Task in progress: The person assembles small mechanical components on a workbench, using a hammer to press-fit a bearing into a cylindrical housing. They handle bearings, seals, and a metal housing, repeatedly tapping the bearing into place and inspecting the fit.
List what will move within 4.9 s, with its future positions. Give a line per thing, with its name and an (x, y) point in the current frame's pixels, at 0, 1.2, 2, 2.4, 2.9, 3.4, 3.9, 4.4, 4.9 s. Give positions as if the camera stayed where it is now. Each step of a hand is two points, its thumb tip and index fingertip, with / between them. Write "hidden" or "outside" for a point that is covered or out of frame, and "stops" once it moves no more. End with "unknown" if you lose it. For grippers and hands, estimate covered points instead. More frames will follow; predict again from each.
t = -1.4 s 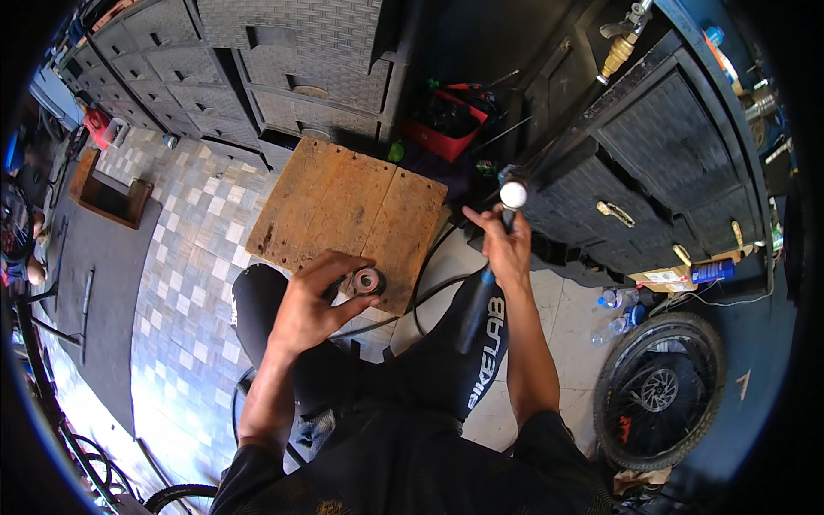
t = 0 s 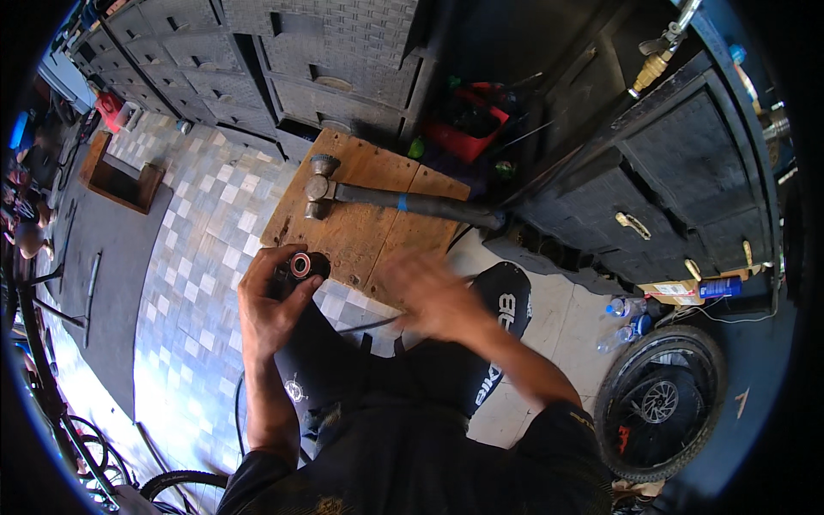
hammer with blue-taped head: (380, 198) (385, 198) (383, 197) (509, 195) (575, 247) (538, 277) (538, 273) (546, 267) (533, 265)
black cylindrical freehub housing: (304, 267) (402, 266) (409, 265) stops
steel socket extension bar: hidden hidden (345, 256) (362, 243) (357, 225) (396, 222) (414, 248) stops
left hand: (317, 281)/(300, 252) (403, 283)/(401, 249) (350, 266)/(336, 221) (360, 242)/(362, 215) (363, 232)/(353, 186) (404, 241)/(406, 225) (416, 262)/(421, 248) (413, 266)/(416, 252) (412, 267)/(417, 256)
right hand: (403, 315)/(403, 273) (472, 220)/(479, 217) (402, 212)/(412, 188) (494, 239)/(500, 243) (526, 282)/(525, 273) (511, 284)/(528, 247) (508, 277)/(513, 260) (516, 268)/(526, 242) (502, 272)/(513, 248)

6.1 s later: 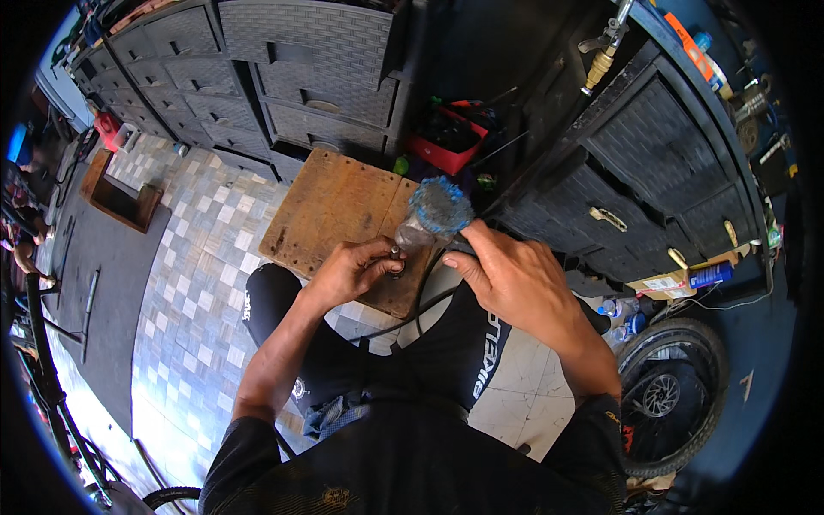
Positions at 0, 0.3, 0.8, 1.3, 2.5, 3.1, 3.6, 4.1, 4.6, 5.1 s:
hammer with blue-taped head: (453, 232) (472, 229) (467, 228) (439, 236) (449, 226) (499, 228) (504, 236) (503, 243) stops
steel socket extension bar: (395, 252) (402, 252) (403, 253) (402, 257) (392, 252) (375, 268) (393, 265) (390, 262) stops
left hand: (395, 268)/(400, 255) (402, 264)/(406, 251) (404, 269)/(408, 253) (400, 269)/(406, 253) (393, 268)/(399, 256) (377, 269)/(388, 255) (389, 277)/(395, 260) (382, 262)/(396, 253) (377, 254)/(396, 250) (386, 264)/(394, 248)
right hand: (452, 259)/(465, 233) (471, 254)/(486, 231) (466, 253)/(481, 227) (449, 260)/(458, 234) (450, 255)/(461, 227) (490, 248)/(499, 221) (494, 256)/(504, 232) (494, 263)/(505, 241) (497, 264)/(508, 243) (495, 267)/(508, 248)

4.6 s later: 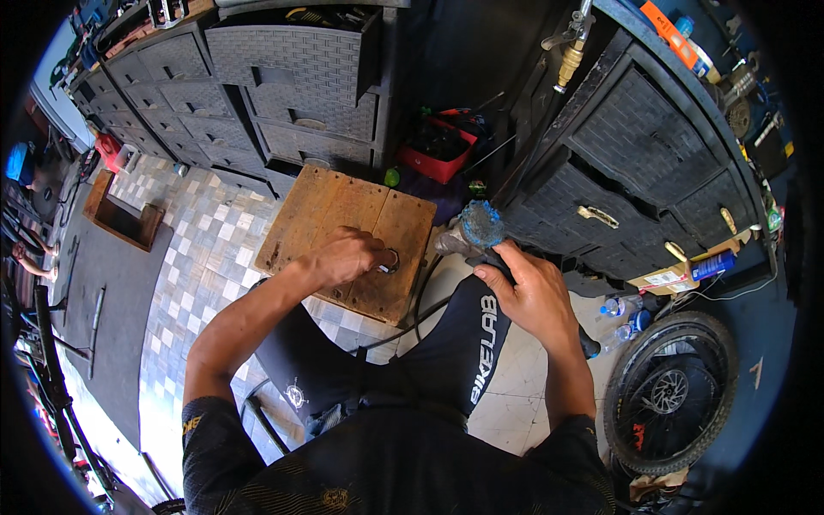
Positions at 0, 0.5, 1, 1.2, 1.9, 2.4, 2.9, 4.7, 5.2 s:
hammer with blue-taped head: (487, 247) (486, 251) (494, 246) (484, 237) (596, 106) hidden (739, 130) (759, 102) (759, 102)
black cylindrical freehub housing: (389, 259) (389, 259) (389, 259) (389, 259) (362, 277) (534, 223) (762, 151) hidden (774, 130)
steel socket extension bar: (381, 268) (383, 267) (336, 219) (344, 244) hidden hidden hidden hidden (712, 139)
left hand: (368, 264)/(387, 259) (377, 274)/(384, 258) (356, 222)/(350, 208) (365, 257)/(366, 232) (390, 296)/(362, 270) (463, 234)/(432, 249) (739, 157)/(719, 174) unknown
right hand: (479, 268)/(491, 247) (478, 271)/(492, 252) (485, 266)/(497, 248) (479, 262)/(490, 243) (491, 302)/(494, 272) (784, 187)/(763, 176) (724, 154)/(722, 137) (729, 147)/(724, 149) (716, 154)/(711, 149)

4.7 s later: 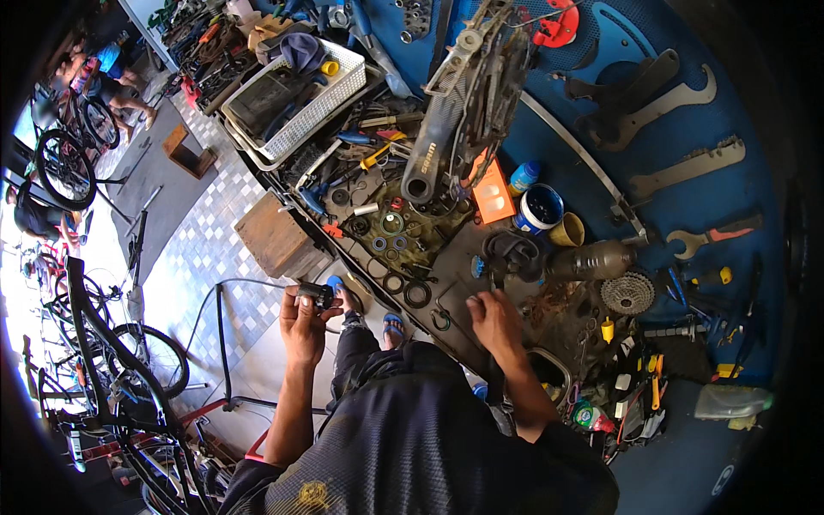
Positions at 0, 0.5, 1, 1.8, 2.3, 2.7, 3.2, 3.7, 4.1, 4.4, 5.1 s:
black cylindrical freehub housing: (315, 295) (321, 297) (344, 302) (384, 306) (385, 307) (389, 312) (382, 308) (389, 311) (421, 311) (413, 297) (394, 277)
left hand: (305, 299)/(309, 291) (310, 299)/(314, 295) (350, 306)/(331, 292) (388, 318)/(371, 296) (386, 321)/(375, 303) (389, 326)/(381, 307) (366, 312)/(380, 302) (382, 328)/(383, 312) (411, 320)/(415, 306) (410, 300)/(412, 293) (394, 282)/(388, 273)
right hand: (468, 302)/(476, 301) (478, 300)/(487, 294) (436, 284)/(443, 276) (386, 325)/(385, 291) (392, 325)/(393, 291) (408, 294)/(389, 308) (398, 327)/(393, 305) (402, 314)/(397, 307) (426, 330)/(433, 308) (549, 310)/(557, 302) (585, 313)/(593, 309)

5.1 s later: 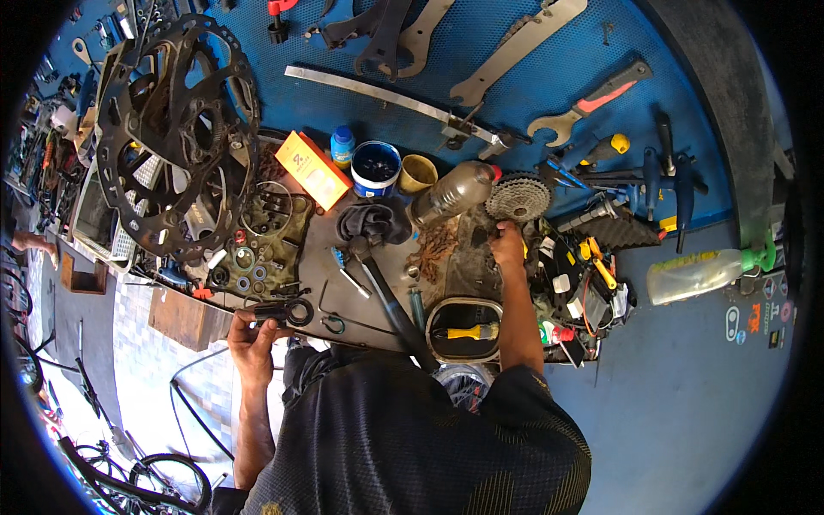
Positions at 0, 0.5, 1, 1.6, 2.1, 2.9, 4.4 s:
black cylindrical freehub housing: (268, 315) (286, 318) (271, 329) (267, 340) (265, 346) (279, 339) (310, 275)
thin metal pick: hidden (394, 256) (285, 327) (274, 337) (267, 335) (289, 329) (330, 273)
left hand: (269, 321)/(260, 316) (300, 327)/(265, 315) (286, 341)/(261, 311) (280, 351)/(258, 320) (281, 358)/(259, 327) (298, 350)/(281, 321) (314, 277)/(301, 256)
right hand: (491, 238)/(497, 230) (402, 265)/(405, 257) (304, 337)/(292, 341) (295, 351)/(280, 348) (290, 355)/(267, 348) (299, 345)/(295, 331) (332, 273)/(341, 277)

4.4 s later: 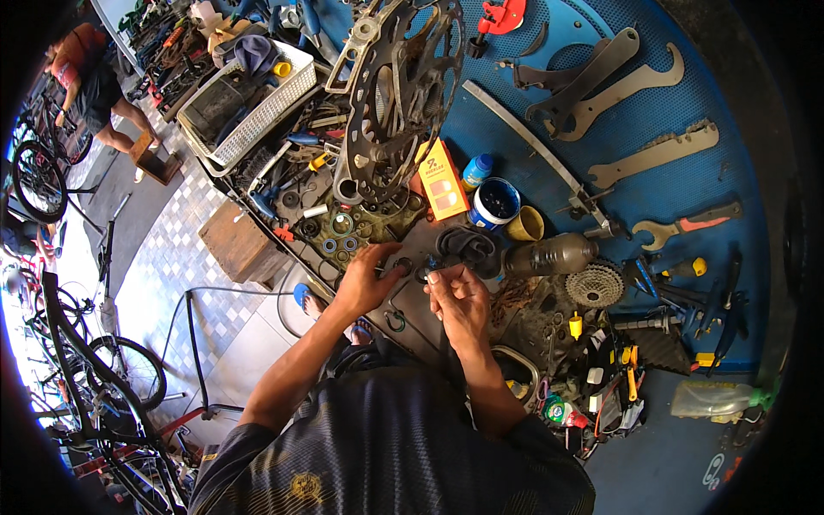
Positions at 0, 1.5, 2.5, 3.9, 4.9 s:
hammer with blue-taped head: (442, 278) (442, 278) hidden hidden (314, 346)
black cylindrical freehub housing: (402, 268) (387, 271) (274, 299) (230, 281) (235, 262)
silver deep socket: (314, 211) (314, 211) (319, 199) hidden (227, 271)
thin metal pick: (429, 274) (363, 302) hidden hidden hidden
left hand: (401, 271)/(398, 248) (354, 303)/(355, 295) (277, 303)/(270, 291) (240, 281)/(240, 282) (233, 279)/(219, 266)
right hand: (432, 275)/(435, 282) (359, 308)/(369, 300) (331, 202)/(333, 193) (493, 339)/(506, 333) (290, 351)/(294, 349)

